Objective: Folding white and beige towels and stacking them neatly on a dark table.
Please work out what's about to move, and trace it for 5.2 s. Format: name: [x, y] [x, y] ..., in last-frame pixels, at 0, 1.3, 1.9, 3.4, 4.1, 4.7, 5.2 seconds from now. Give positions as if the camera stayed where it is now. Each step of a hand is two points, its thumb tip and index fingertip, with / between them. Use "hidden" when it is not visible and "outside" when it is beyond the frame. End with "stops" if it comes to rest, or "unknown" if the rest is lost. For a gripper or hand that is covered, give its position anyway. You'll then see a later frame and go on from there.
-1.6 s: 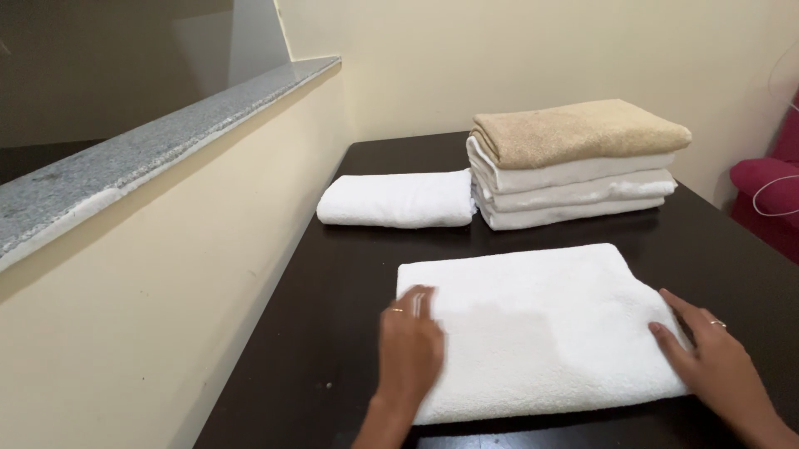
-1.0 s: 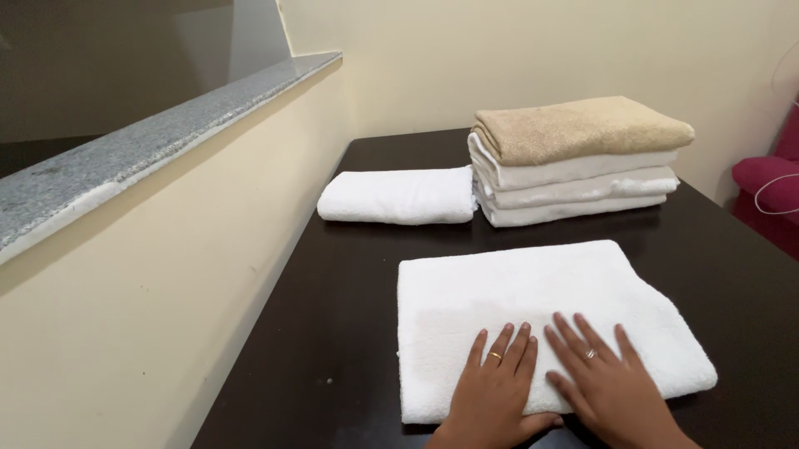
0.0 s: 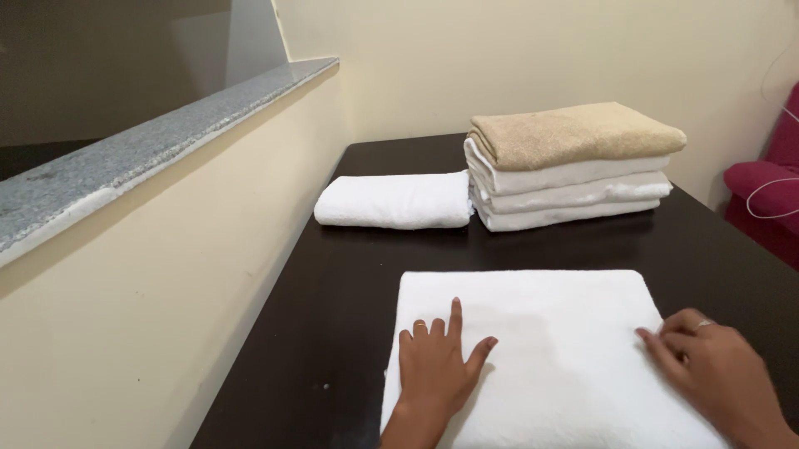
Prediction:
large white towel: [543, 362] [536, 369] [546, 366] [537, 319] [539, 323] [539, 320] [545, 333]
left hand: [492, 343]/[453, 305] [424, 310]/[431, 294] [388, 308]/[391, 295] [407, 312]/[411, 335] [416, 337]/[414, 325] [425, 340]/[423, 319] [414, 343]/[408, 355]
right hand: [646, 346]/[669, 361] [595, 308]/[607, 279] [647, 306]/[648, 305] [662, 302]/[671, 312] [666, 328]/[685, 360] [672, 323]/[686, 354] [676, 323]/[693, 364]

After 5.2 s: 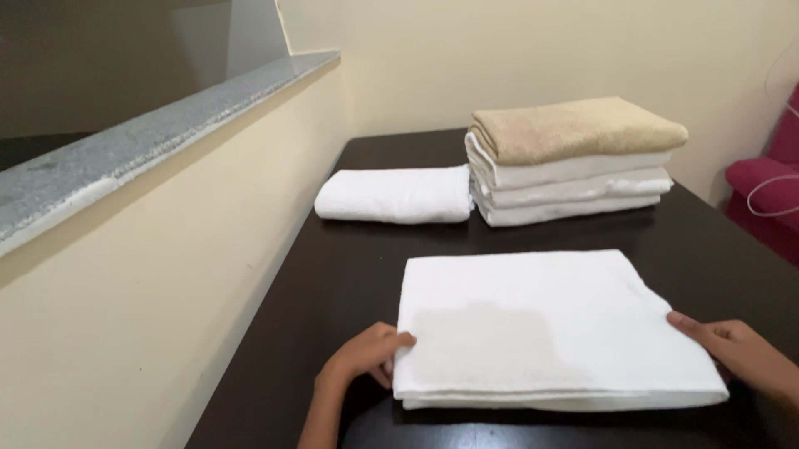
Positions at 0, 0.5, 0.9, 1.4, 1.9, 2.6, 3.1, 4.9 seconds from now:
large white towel: [544, 327] [548, 330] [541, 328] [543, 327] [538, 319] [551, 325] [549, 329] [523, 318]
left hand: [414, 336]/[408, 348] [561, 425]/[534, 337] [528, 417]/[526, 338] [531, 398]/[523, 337] [480, 390]/[493, 348] [398, 372]/[431, 355] [390, 379]/[426, 323] [397, 326]/[391, 336]
right hand: [675, 319]/[691, 359] [566, 351]/[561, 333] [545, 414]/[537, 335] [550, 411]/[534, 333] [659, 379]/[586, 331] [704, 378]/[670, 329] [700, 357]/[694, 311] unknown

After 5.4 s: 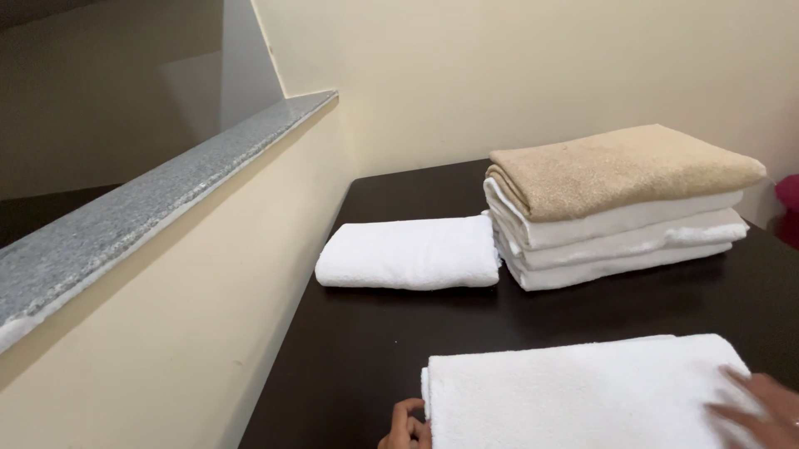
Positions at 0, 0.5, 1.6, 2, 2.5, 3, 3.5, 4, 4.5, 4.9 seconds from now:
large white towel: [589, 402] [596, 417] [559, 398] [567, 398] [575, 411] [570, 442] [552, 448] [552, 411] stops
left hand: [424, 420]/[419, 407] [441, 430]/[425, 431] [392, 422]/[390, 432] [401, 420]/[396, 432] [419, 428]/[416, 425] [412, 422]/[412, 419] [408, 418]/[403, 422] [410, 413]/[400, 409] [403, 415]/[400, 424] [404, 415]/[401, 423]
right hand: [740, 443]/[722, 401] [506, 432]/[508, 375] [476, 400]/[475, 358] [585, 390]/[584, 338] [449, 442]/[464, 393] outside/[422, 413] outside/[486, 420] [485, 433]/[495, 379] [559, 413]/[569, 362] [604, 433]/[621, 383]

